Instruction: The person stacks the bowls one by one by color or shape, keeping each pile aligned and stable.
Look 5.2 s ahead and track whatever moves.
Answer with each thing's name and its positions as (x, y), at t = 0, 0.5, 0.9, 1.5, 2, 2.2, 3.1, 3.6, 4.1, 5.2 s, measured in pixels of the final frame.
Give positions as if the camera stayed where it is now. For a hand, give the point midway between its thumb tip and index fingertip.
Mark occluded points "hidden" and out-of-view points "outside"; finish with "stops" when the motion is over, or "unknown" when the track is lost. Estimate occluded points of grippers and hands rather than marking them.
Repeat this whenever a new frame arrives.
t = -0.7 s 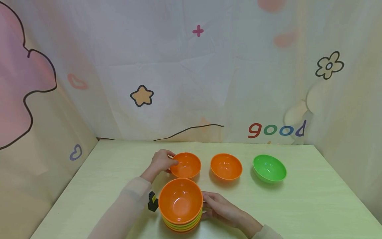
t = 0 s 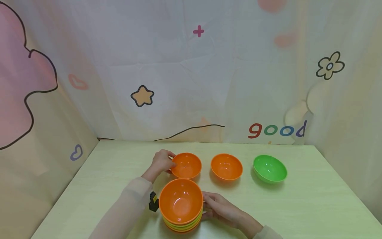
orange plastic bowl: (186, 166) (185, 167) (184, 166) (179, 165) (176, 162) (175, 161) (175, 159) (174, 160) (176, 162) (180, 184)
left hand: (178, 159) (177, 159) (176, 159) (171, 157) (169, 153) (168, 152) (169, 149) stops

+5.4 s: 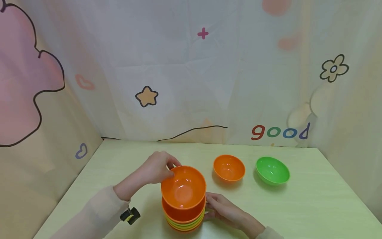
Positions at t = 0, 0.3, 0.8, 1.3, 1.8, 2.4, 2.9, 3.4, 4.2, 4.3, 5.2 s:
orange plastic bowl: (183, 188) (183, 193) (184, 196) stops
left hand: (179, 169) (179, 173) (180, 175) (179, 177) (179, 175) (179, 176) (179, 176) (179, 177) (179, 176) (179, 174) (170, 173)

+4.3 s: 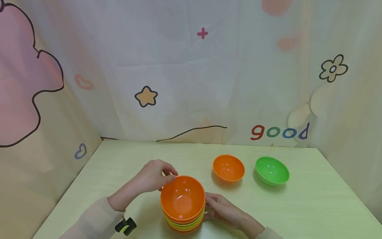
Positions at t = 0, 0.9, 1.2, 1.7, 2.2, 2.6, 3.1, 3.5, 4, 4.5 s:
left hand: (178, 174) (170, 173) (168, 177) (169, 184) (172, 187) stops

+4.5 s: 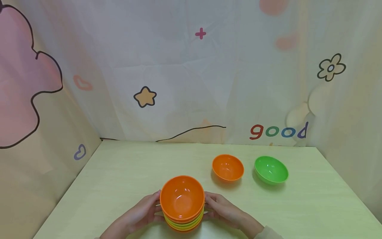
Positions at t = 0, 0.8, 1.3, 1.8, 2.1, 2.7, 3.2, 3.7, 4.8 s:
right hand: (198, 189) (208, 177) (217, 170) (227, 162) (233, 157) (246, 150) (256, 146) (268, 146) (276, 160)

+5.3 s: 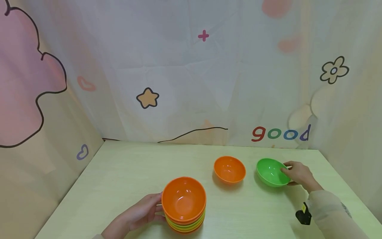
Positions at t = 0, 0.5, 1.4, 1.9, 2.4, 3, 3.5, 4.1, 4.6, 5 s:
green plastic bowl: (273, 173) (273, 172) (273, 172) (274, 171) (272, 170) (266, 168) (257, 170) (242, 172) (226, 174) (215, 174)
right hand: (278, 164) (278, 165) (280, 166) (282, 165) (278, 164) (271, 160) (260, 160) (246, 160) (230, 159) (220, 158)

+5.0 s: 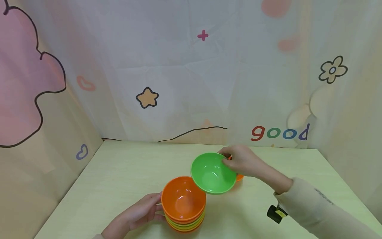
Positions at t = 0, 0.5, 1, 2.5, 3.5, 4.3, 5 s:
green plastic bowl: (214, 173) (200, 179) (192, 186) (184, 194) stops
right hand: (220, 157) (207, 162) (199, 167) (192, 172) stops

